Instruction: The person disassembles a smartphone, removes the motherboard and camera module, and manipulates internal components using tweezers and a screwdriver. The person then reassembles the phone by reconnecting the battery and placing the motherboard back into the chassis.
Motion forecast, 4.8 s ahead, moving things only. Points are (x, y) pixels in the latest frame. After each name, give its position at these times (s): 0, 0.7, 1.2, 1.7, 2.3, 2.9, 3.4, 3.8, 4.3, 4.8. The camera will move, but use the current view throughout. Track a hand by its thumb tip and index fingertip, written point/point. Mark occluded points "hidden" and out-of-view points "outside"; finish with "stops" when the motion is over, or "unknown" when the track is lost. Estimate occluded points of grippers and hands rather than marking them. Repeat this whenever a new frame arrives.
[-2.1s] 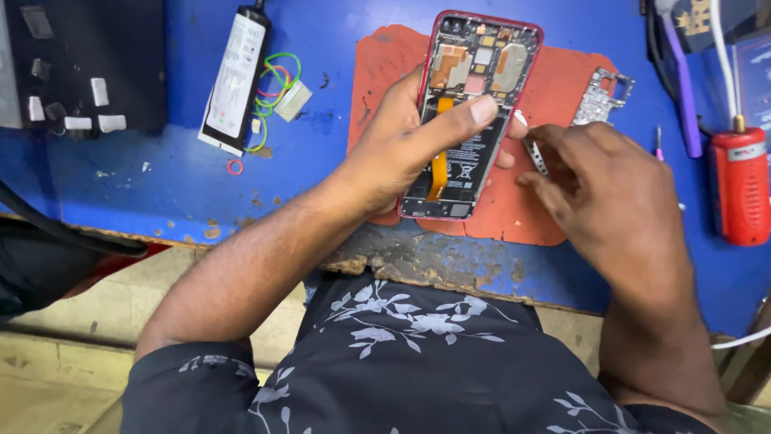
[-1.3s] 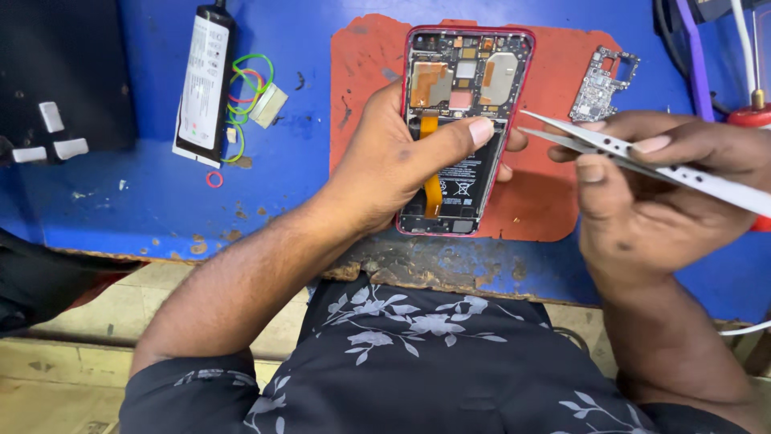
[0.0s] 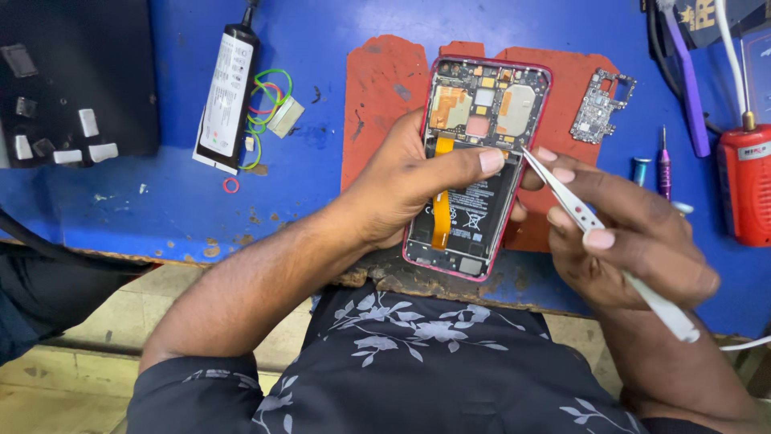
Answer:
red smartphone with exposed internals: (475, 169) (476, 183) (479, 194) (475, 169) (484, 164) (488, 150) (487, 158) stops
silver tweezers with holes: (607, 244) (554, 271) (552, 274) (648, 224) (648, 175) (672, 153) (666, 156) (529, 198) (511, 218) (509, 225)
left hand: (493, 159)/(515, 130) (495, 174)/(516, 150) (490, 176)/(520, 170) (444, 101)/(524, 125) (451, 104)/(525, 126) (436, 86)/(517, 117) (441, 92)/(522, 121) (451, 112)/(509, 124) (447, 104)/(509, 112) (454, 110)/(507, 112)
right hand: (555, 217)/(615, 223) (519, 227)/(536, 262) (530, 236)/(526, 267) (598, 208)/(627, 201) (637, 198)/(638, 169) (670, 169)/(654, 156) (673, 170)/(650, 158) (475, 196)/(500, 144) (454, 215)/(484, 154) (458, 217)/(469, 159)

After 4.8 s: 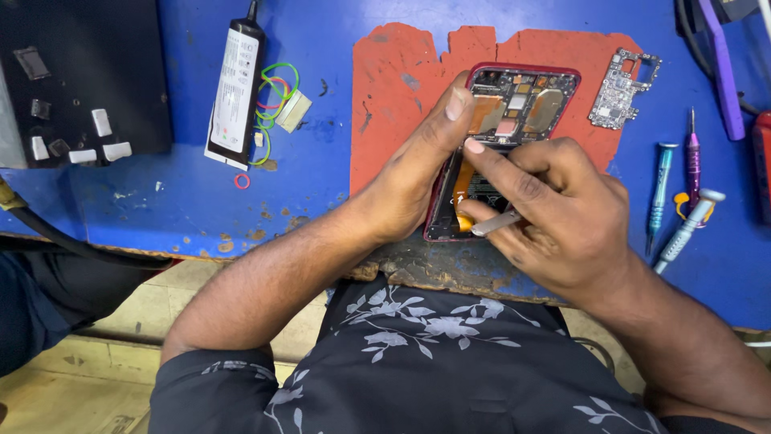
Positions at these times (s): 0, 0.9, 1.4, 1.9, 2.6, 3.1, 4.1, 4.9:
red smartphone with exposed internals: (499, 149) (491, 182) (488, 184) (488, 188) (489, 189) (489, 196) (491, 166) (494, 162)
silver tweezers with holes: (518, 216) (679, 136) (656, 132) (621, 141) (624, 79) (597, 99) (689, 140) (607, 215)
left hand: (454, 96)/(516, 96) (489, 110)/(539, 163) (498, 97)/(540, 156) (496, 116)/(528, 171) (502, 98)/(534, 174) (507, 104)/(537, 169) (497, 139)/(526, 98) (498, 180)/(509, 87)
right hand: (465, 209)/(473, 147) (618, 142)/(642, 130) (574, 130)/(594, 114) (540, 133)/(551, 122) (550, 108)/(561, 95) (543, 138)/(549, 106) (647, 153)/(679, 133) (539, 188)/(583, 178)

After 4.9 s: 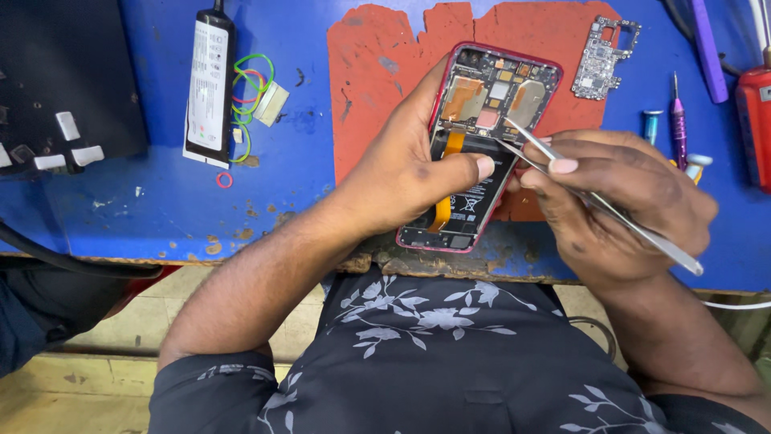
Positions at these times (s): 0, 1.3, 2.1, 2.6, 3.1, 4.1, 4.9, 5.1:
red smartphone with exposed internals: (477, 147) (451, 137) (542, 165) (511, 168) (531, 177) (500, 147) (519, 127) (524, 126)
silver tweezers with holes: (593, 197) (589, 171) (611, 71) stops
small metal scalpel blade: hidden hidden hidden hidden hidden (578, 148) (526, 138) (520, 144)
left hand: (482, 165)/(489, 68) (468, 142)/(444, 87) (388, 174)/(373, 116) unknown
right hand: (523, 172)/(567, 160) (595, 197)/(602, 179) (541, 215)/(579, 126) (540, 209)/(562, 125) (580, 170)/(592, 131) (589, 143)/(593, 133) (545, 148)/(547, 131) (537, 145)/(536, 129)

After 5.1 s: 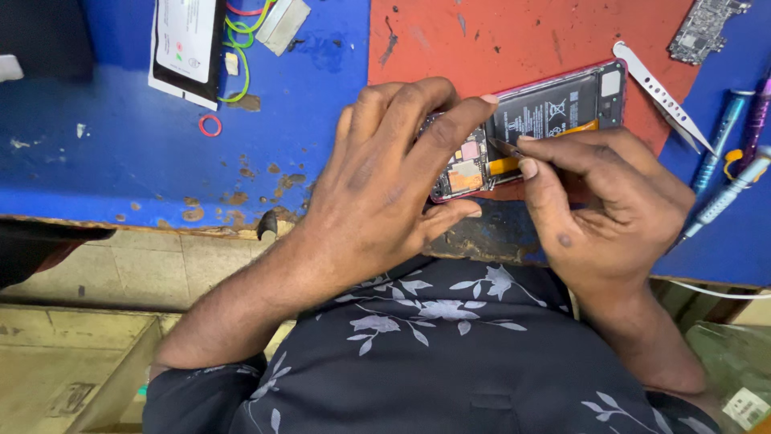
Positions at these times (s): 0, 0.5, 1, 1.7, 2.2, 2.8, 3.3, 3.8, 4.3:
small metal scalpel blade: (512, 149) (512, 149) (520, 144) (515, 140) (511, 140) (510, 140) (511, 134) (512, 131) (503, 132)
left hand: (470, 216)/(487, 103) (473, 210)/(490, 103) (473, 212)/(491, 105) (474, 210)/(488, 98) (467, 212)/(480, 104) (458, 210)/(475, 124) (436, 201)/(489, 104) (439, 141)/(498, 79) (447, 196)/(449, 165)
right hand: (532, 153)/(535, 135) (528, 152)/(530, 134) (545, 144)/(543, 124) (547, 141)/(533, 120) (543, 139)/(522, 122) (548, 131)/(522, 119) (540, 125)/(524, 121) (549, 123)/(528, 121) (545, 127)/(522, 123)

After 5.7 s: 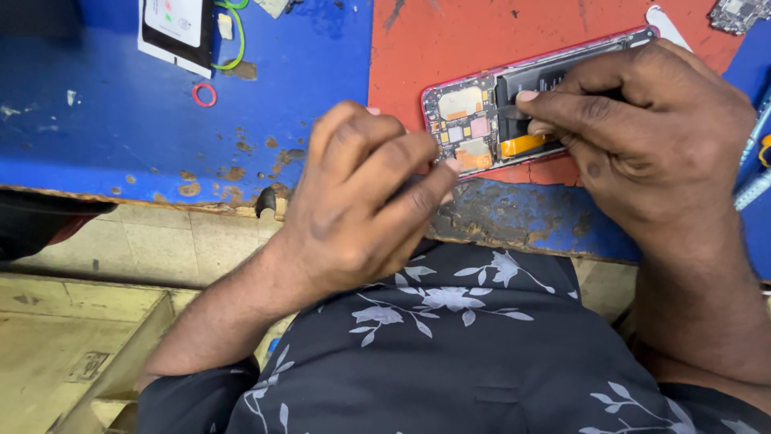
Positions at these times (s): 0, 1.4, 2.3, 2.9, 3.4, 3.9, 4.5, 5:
red smartphone with exposed internals: (535, 102) (514, 118) (469, 205) (465, 216) (453, 226) (451, 227) (461, 230) (470, 189)
small metal scalpel blade: (519, 113) (630, 145) (553, 87) hidden hidden hidden hidden (568, 152)
left hand: (431, 202)/(443, 170) (454, 204)/(424, 120) (441, 103)/(528, 67) (433, 125)/(516, 94) (434, 124)/(534, 139) (455, 126)/(533, 170) (482, 135)/(537, 191) (437, 88)/(533, 95)
right hand: (565, 112)/(534, 99) (644, 137)/(653, 132) (520, 131)/(540, 104) (525, 131)/(526, 115) (526, 150)/(517, 135) (519, 183)/(499, 149) (550, 185)/(522, 145) (598, 153)/(599, 136)

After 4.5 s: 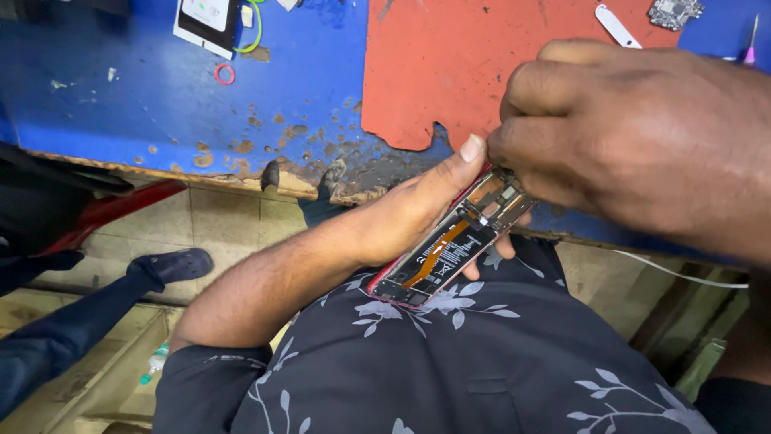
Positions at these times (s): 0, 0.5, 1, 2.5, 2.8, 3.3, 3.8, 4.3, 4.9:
red smartphone with exposed internals: (455, 234) (460, 194) (451, 188) (460, 172) (458, 174) (453, 182) (455, 189) (455, 193) (438, 184)
small metal scalpel blade: hidden (551, 158) (528, 181) (520, 162) (521, 162) (522, 166) (523, 172) (522, 178) (567, 126)
left hand: (470, 142)/(527, 195) (425, 100)/(517, 106) (416, 114)/(490, 85) (409, 132)/(480, 75) (401, 123)/(479, 73) (377, 100)/(487, 71) (371, 100)/(493, 84) (372, 103)/(497, 90) (351, 105)/(482, 77)
right hand: (537, 189)/(510, 152) (580, 159)/(578, 142) (549, 185)/(557, 173) (531, 169)/(536, 152) (539, 169)/(535, 158) (536, 176)/(539, 165) (545, 177)/(540, 169) (545, 182)/(541, 168) (574, 133)/(582, 125)

